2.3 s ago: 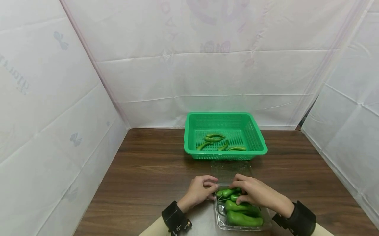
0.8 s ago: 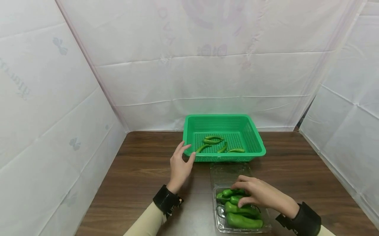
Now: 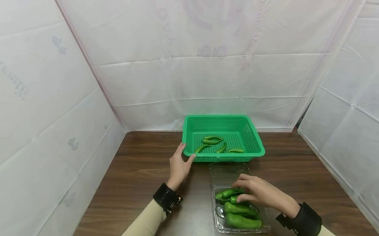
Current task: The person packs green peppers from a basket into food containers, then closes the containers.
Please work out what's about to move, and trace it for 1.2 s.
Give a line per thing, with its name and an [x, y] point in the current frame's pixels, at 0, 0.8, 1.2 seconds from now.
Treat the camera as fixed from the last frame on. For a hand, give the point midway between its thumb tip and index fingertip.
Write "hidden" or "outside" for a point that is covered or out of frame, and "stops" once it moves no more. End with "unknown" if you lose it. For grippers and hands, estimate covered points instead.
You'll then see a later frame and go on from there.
right hand: [230, 195] [226, 185] [219, 169]

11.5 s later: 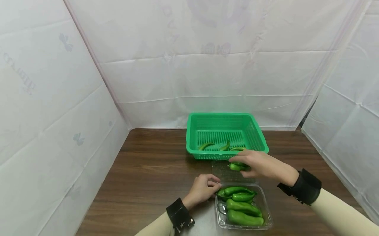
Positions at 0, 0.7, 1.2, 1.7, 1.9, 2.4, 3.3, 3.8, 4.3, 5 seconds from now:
pair of green peppers: [239, 167] [242, 185] [241, 194] stops
right hand: [230, 169] [233, 187] [234, 196] [233, 197] stops

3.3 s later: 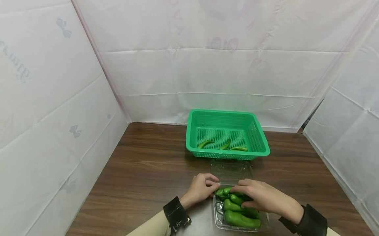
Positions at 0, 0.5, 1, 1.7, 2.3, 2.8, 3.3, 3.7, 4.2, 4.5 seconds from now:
left hand: [216, 184] [215, 184] [216, 184] [215, 184] [207, 169] [189, 148] [188, 144] stops
right hand: [231, 202] [231, 201] [231, 202] [231, 201] [231, 201] [232, 202] [231, 200] [231, 193] [230, 174] [229, 159]

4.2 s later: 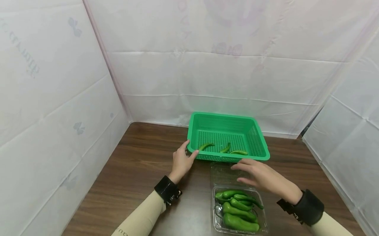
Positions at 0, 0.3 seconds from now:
right hand: [231, 176] [230, 161]

